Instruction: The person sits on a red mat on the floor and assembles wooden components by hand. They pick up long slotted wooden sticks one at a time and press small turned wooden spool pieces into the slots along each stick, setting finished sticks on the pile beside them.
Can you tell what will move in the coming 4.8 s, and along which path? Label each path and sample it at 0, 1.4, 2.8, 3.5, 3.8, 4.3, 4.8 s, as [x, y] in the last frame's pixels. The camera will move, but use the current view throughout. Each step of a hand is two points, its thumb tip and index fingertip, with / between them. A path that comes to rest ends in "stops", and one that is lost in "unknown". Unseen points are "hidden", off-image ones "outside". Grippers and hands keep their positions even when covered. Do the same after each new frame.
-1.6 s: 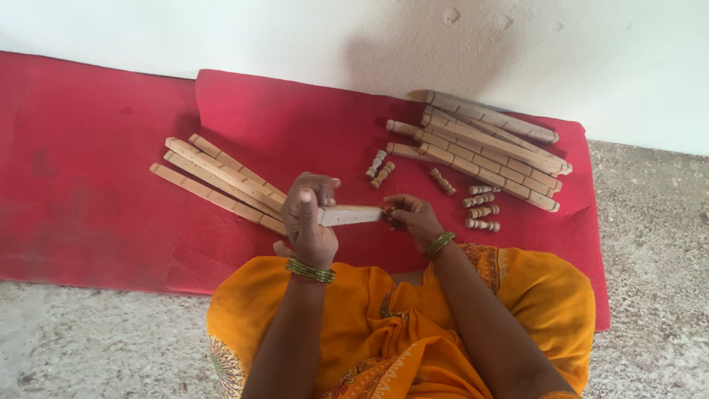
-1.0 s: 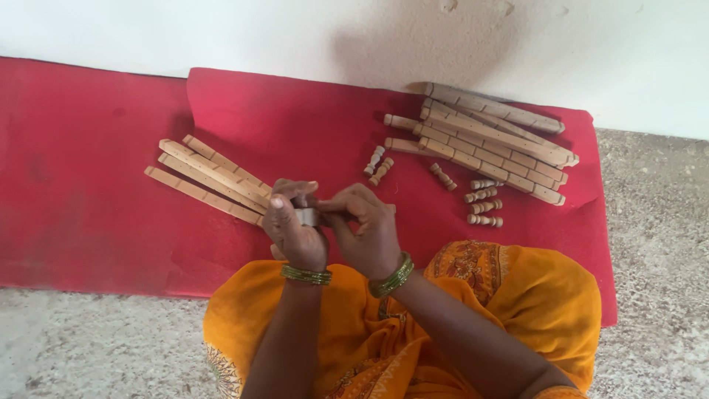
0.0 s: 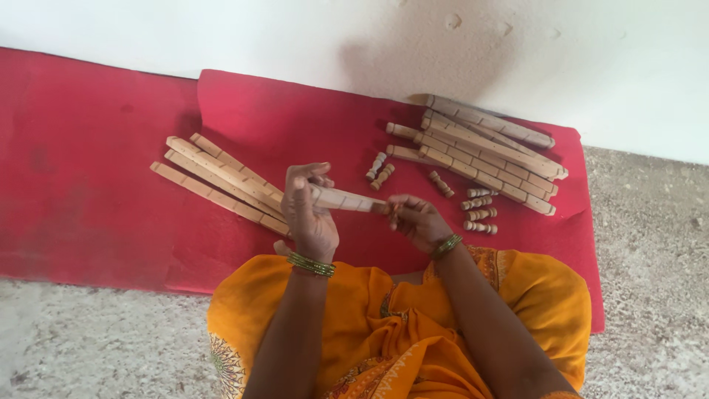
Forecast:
long grooved wooden stick: [341, 199] [349, 199] [331, 213] [353, 198] [347, 201] [340, 210] [336, 199]
small brown piece of sandpaper: [389, 209] [392, 205] [337, 215] [390, 206] [400, 207] [363, 206] [364, 201]
left hand: [298, 181]/[324, 173] [280, 181]/[309, 177] [313, 198]/[327, 196] [317, 195]/[341, 181] [300, 188]/[327, 178] [315, 183]/[340, 181] [297, 178]/[320, 191]
right hand: [396, 208]/[389, 200] [393, 203]/[389, 198] [342, 219]/[342, 213] [391, 201]/[387, 197] [404, 197]/[401, 190] [373, 209]/[371, 205] [367, 198]/[363, 196]

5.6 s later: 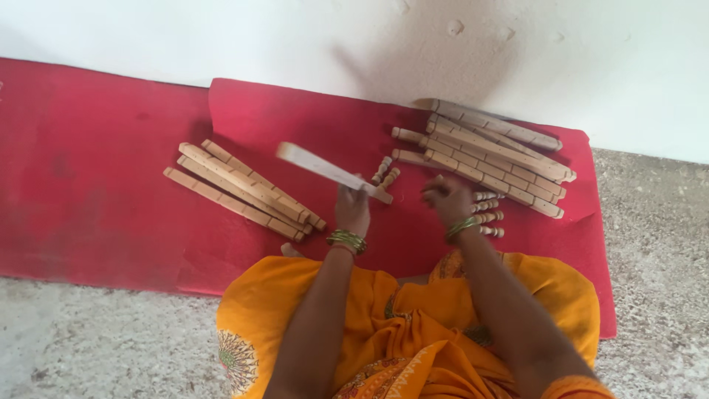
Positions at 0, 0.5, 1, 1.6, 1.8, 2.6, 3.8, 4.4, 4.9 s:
long grooved wooden stick: [332, 172] [255, 192] [237, 197] stops
long grooved wooden stick: [495, 184] [494, 184] [495, 194] [489, 197] [489, 195] [440, 191] [366, 182] [361, 190] [370, 190]
left hand: [365, 179]/[356, 174] [275, 197]/[239, 195] [301, 178]/[264, 165] [385, 204]/[371, 179] [389, 211]/[378, 187] [406, 200]/[397, 180] [324, 192]/[344, 196] [320, 193]/[340, 199] [337, 198]/[357, 203]
right hand: [425, 188]/[422, 185] [474, 197]/[496, 174] [471, 202]/[485, 174] [435, 201]/[450, 177] [434, 200]/[445, 173] [404, 225]/[406, 186] [382, 214]/[379, 207] [382, 217]/[379, 210] [388, 222]/[378, 201]

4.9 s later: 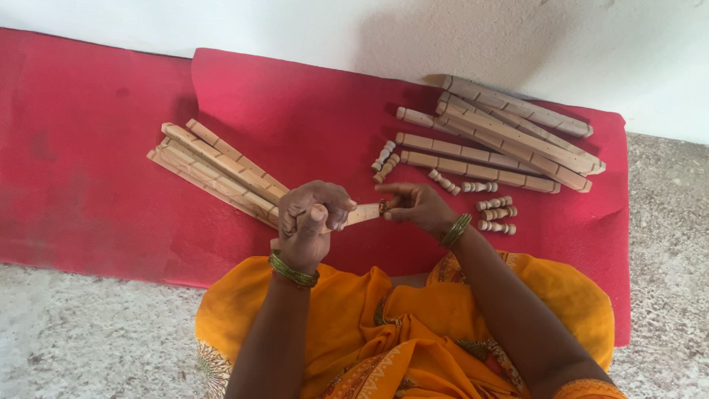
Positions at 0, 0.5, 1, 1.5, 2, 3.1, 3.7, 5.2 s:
long grooved wooden stick: [350, 215] [339, 209] [333, 209] [335, 212] [331, 206] [327, 208] [327, 213] [320, 206]
small brown piece of sandpaper: [385, 206] [379, 205] [379, 203] [381, 202] [381, 201] [367, 200] [373, 197] [345, 199]
left hand: [319, 209]/[345, 210] [294, 189]/[319, 200] [292, 179]/[321, 192] [300, 180]/[331, 185] [296, 177]/[326, 185] [307, 178]/[337, 169] [295, 183]/[335, 166] [305, 186]/[332, 161]
right hand: [387, 217]/[378, 192] [383, 208]/[377, 201] [386, 207]/[378, 200] [383, 203]/[378, 198] [386, 200]/[380, 194] [370, 198]/[363, 191] [375, 197]/[372, 188] [351, 203]/[343, 193]

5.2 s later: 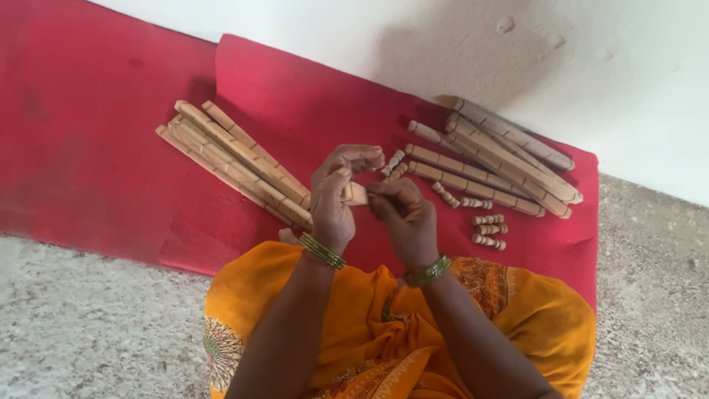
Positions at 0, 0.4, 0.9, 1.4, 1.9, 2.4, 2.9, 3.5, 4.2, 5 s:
long grooved wooden stick: [356, 194] [372, 199] [347, 193] [378, 197] [412, 226] [395, 259] [416, 258] [438, 263] [446, 257] [425, 253]
small brown piece of sandpaper: [370, 194] [403, 209] [356, 191] [403, 210] [427, 209] [395, 242] hidden hidden hidden hidden
left hand: [344, 173]/[373, 153] [345, 169]/[375, 151] [342, 176]/[372, 158] [346, 166]/[374, 153] [377, 197]/[392, 180] [370, 222]/[383, 209] [381, 224]/[390, 200] [422, 225]/[434, 209] [407, 227]/[421, 212] [383, 219]/[395, 204]
right hand: [374, 198]/[369, 188] [403, 203]/[398, 198] [364, 201]/[361, 186] [402, 206]/[398, 199] [429, 205]/[425, 196] [397, 243]/[394, 235] [395, 234]/[390, 231] [407, 240]/[401, 234] [405, 214]/[403, 213] [398, 224]/[403, 220]

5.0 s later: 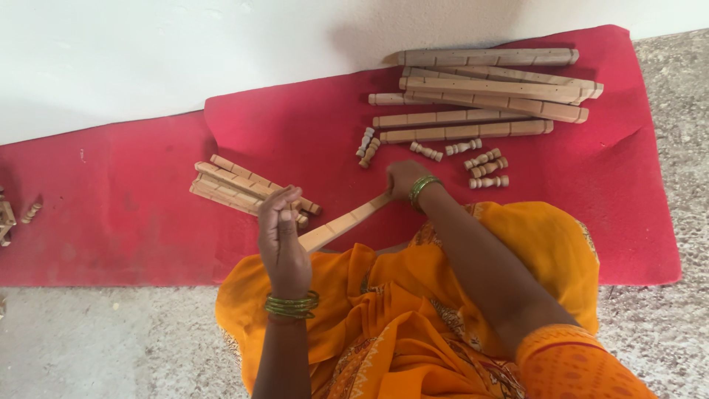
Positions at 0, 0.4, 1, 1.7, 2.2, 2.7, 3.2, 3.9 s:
long grooved wooden stick: [345, 224] [345, 228] [347, 223] [348, 231] [350, 218] [319, 220] [347, 209] [342, 219]
small brown piece of sandpaper: hidden hidden hidden hidden hidden [324, 211] [391, 184] hidden
left hand: [285, 209]/[298, 192] [298, 212]/[308, 197] [294, 208]/[306, 192] [309, 210]/[321, 192] [302, 225]/[300, 196] [282, 206]/[283, 184] [294, 197]/[300, 176] [318, 188]/[331, 173]
right hand: [387, 197]/[392, 191] [366, 207]/[363, 204] [389, 191]/[388, 191] [354, 212]/[347, 212] [385, 177]/[383, 176] [331, 215]/[330, 209] [391, 182]/[387, 181] [342, 214]/[339, 211]

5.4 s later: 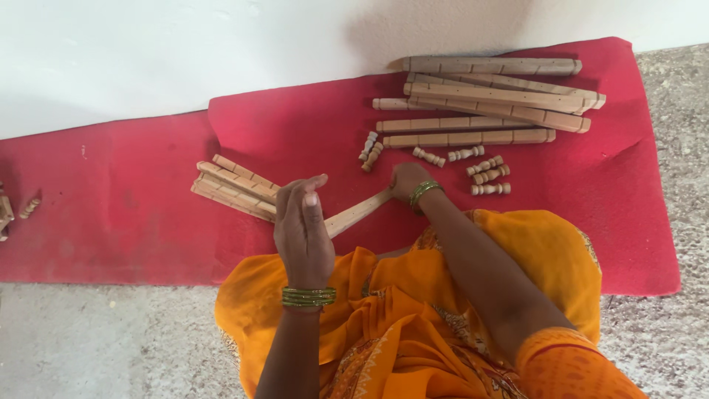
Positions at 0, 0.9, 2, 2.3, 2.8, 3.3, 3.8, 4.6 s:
long grooved wooden stick: [353, 215] [352, 209] [319, 183] [326, 124] [358, 117] [370, 107] [338, 122] [347, 129]
small brown piece of sandpaper: hidden hidden hidden [372, 158] [356, 156] [362, 148] [345, 184] [346, 172]
left hand: [306, 191]/[321, 177] [302, 185]/[320, 175] [375, 179]/[361, 164] [368, 173]/[369, 168] [353, 171]/[374, 162] [360, 175]/[382, 170] [341, 175]/[365, 173] [344, 172]/[364, 176]
right hand: [389, 191]/[392, 188] [394, 189]/[395, 188] [379, 187]/[378, 182] [379, 155]/[370, 157] [367, 155]/[359, 151] [367, 145]/[364, 141] [349, 187]/[351, 182] [354, 173]/[354, 172]

